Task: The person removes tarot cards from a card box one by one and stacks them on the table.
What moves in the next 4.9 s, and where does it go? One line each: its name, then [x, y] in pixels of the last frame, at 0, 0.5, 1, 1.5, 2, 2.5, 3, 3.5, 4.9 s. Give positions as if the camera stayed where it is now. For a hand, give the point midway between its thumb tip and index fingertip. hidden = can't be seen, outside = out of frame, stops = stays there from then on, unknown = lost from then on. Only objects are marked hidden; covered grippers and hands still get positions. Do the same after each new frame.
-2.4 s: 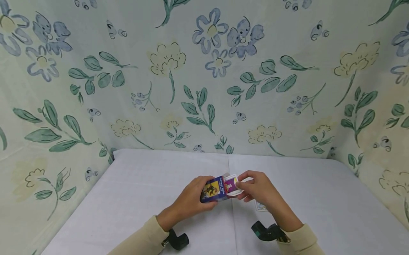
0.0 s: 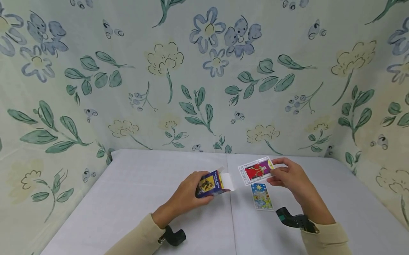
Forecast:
red and purple Justice tarot card: [257, 171] [262, 176] [265, 185] [263, 190] [261, 192] [261, 194] stops
right hand: [275, 166] [276, 171] [277, 174] [273, 179] [271, 182] [271, 185] stops

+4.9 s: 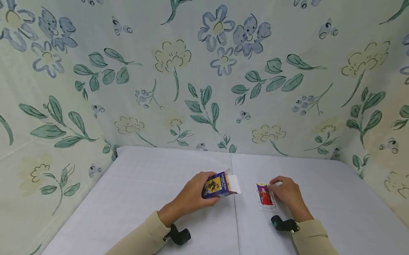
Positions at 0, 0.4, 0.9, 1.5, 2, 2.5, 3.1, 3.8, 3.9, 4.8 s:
right hand: [276, 187] [274, 181] [260, 174] [249, 173] [245, 177] [239, 183] [236, 185] stops

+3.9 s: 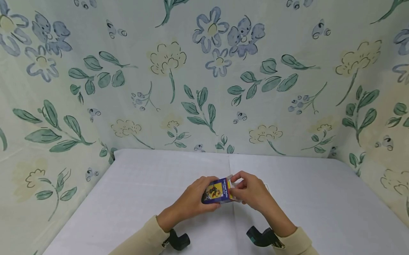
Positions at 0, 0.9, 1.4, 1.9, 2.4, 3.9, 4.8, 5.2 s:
yellow Strength tarot card with lion: hidden [231, 188] [232, 186] [235, 183] [239, 179] [258, 171] [264, 177] [263, 182]
right hand: [234, 187] [233, 188] [238, 185] [246, 178] [256, 173] [276, 169] [280, 173] [278, 176]

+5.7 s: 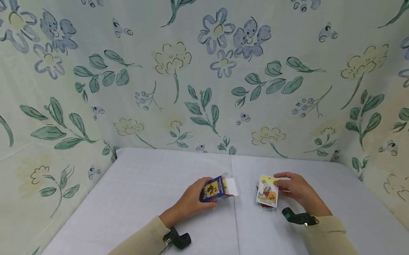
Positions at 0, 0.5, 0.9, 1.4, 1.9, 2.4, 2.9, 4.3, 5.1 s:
yellow Strength tarot card with lion: [268, 191] [266, 194] [266, 197] [266, 198] [265, 199] [265, 199] [265, 200] [265, 203] [265, 203]
right hand: [279, 181] [275, 184] [274, 186] [274, 189] [275, 189] [275, 190] [277, 189] [245, 177] [234, 183]

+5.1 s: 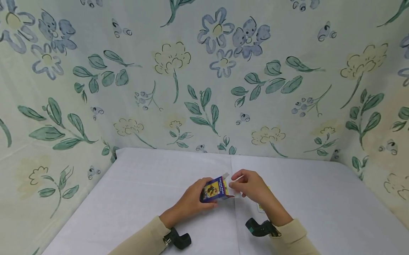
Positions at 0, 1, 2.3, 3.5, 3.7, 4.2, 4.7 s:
yellow and grey Chariot tarot card: hidden [228, 188] [235, 186] [245, 181] [248, 179] [253, 173] [258, 172]
right hand: [234, 183] [232, 188] [244, 186] [262, 179] [265, 176] [270, 172] [275, 172]

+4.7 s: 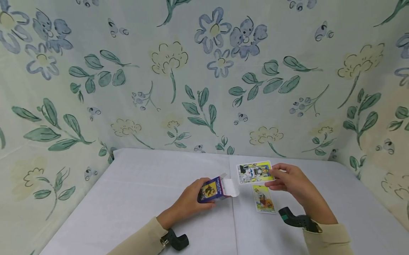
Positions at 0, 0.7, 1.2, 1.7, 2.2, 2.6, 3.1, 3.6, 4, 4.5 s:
yellow and grey Chariot tarot card: [256, 172] [262, 171] [265, 176] [269, 180] [269, 184] [268, 188] [267, 193] [265, 195] stops
right hand: [273, 172] [275, 173] [277, 173] [279, 172] [279, 175] [279, 178] [275, 183] [273, 186] [274, 187] [274, 189]

